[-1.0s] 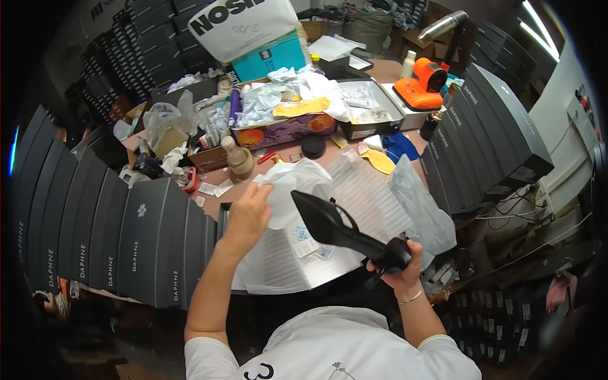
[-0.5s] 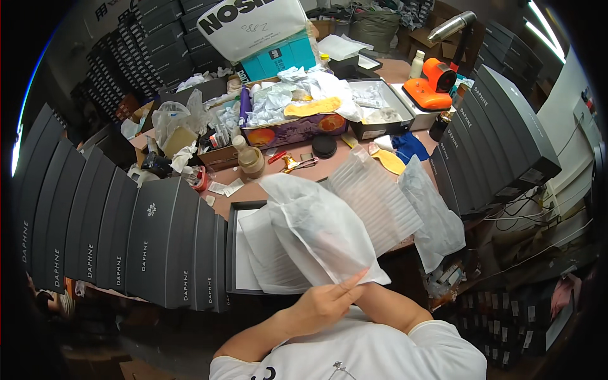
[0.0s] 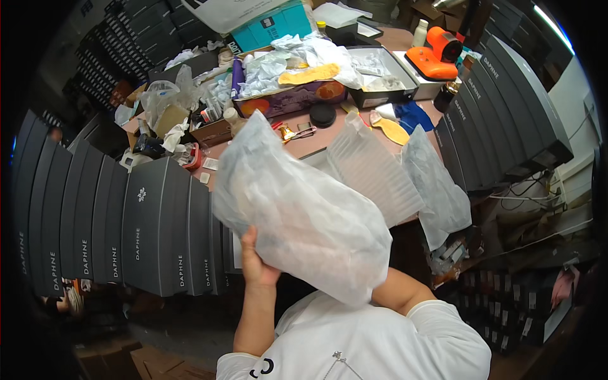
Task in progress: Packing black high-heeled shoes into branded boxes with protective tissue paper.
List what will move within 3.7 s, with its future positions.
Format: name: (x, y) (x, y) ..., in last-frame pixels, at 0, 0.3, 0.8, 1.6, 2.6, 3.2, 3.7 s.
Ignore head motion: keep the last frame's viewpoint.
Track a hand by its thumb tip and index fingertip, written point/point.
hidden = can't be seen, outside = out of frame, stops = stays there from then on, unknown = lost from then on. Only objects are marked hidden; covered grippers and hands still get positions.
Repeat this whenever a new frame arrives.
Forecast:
black high-heeled shoe: (280, 209) (282, 179) (367, 179) (305, 220) hidden hidden hidden
translucent white shoe bag: (299, 214) (272, 179) (358, 187) (307, 222) hidden hidden hidden
ribbed white protective sheet: (266, 247) (266, 247) (268, 214) (269, 232) (315, 216) (322, 220) (322, 220)
shoe wrapped in translucent bag: (435, 185) (435, 185) (435, 185) (435, 185) (428, 188) (413, 118) (272, 254)
left hand: (243, 228)/(257, 215) (299, 233)/(279, 213) (317, 265)/(320, 258) (276, 305)/(275, 306) (334, 217)/(330, 200) (315, 161)/(335, 162) (253, 241)/(247, 221)
right hand: (298, 239)/(292, 216) (370, 210)/(331, 194) (369, 185)/(361, 175) (315, 241)/(318, 234) (463, 217)/(468, 210) (367, 122)/(362, 112) (333, 260)/(310, 255)

